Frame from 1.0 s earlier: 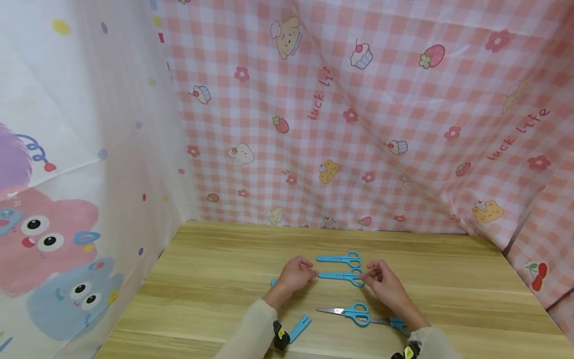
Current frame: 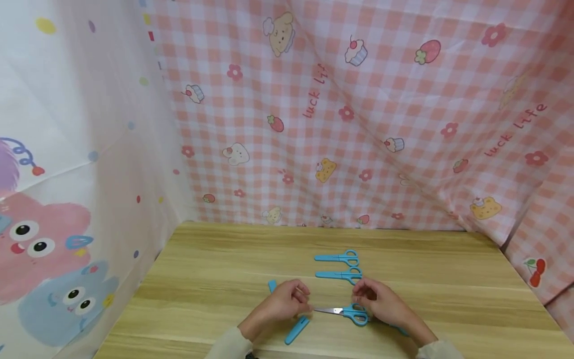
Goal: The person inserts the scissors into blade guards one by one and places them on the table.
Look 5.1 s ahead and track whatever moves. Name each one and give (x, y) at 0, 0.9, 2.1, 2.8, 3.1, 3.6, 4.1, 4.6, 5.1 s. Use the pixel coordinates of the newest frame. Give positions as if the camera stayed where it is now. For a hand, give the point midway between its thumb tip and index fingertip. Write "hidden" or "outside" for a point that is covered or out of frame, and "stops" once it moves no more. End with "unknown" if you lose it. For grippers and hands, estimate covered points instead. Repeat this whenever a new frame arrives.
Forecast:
left hand: (309, 297) (304, 312) (303, 316) stops

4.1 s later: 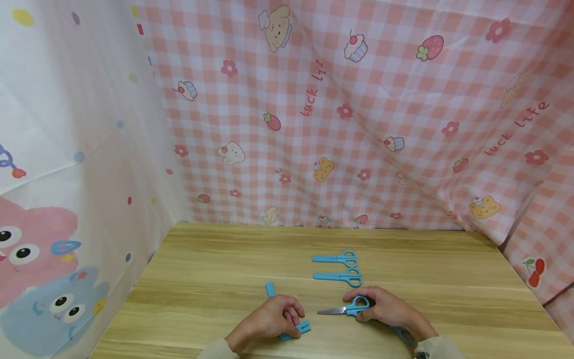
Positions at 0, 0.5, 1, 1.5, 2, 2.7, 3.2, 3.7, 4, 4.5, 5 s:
blue-handled scissors: (349, 310) (349, 311) (351, 307) (352, 302) (357, 290) (366, 290) (369, 287) (368, 286) (366, 285) (363, 285) (360, 284)
blue blade guard: (296, 331) (296, 329) (299, 331) (297, 325) (296, 308) (298, 297) (300, 287) (301, 284) (303, 283) (307, 283) (309, 282)
left hand: (300, 320) (300, 319) (303, 320) (302, 314) (300, 299) (299, 290) (304, 282) (305, 278) (308, 276) stops
right hand: (345, 301) (345, 298) (346, 294) (349, 291) (352, 281) (362, 280) (364, 279) (364, 278) (363, 276) (359, 275) (357, 275)

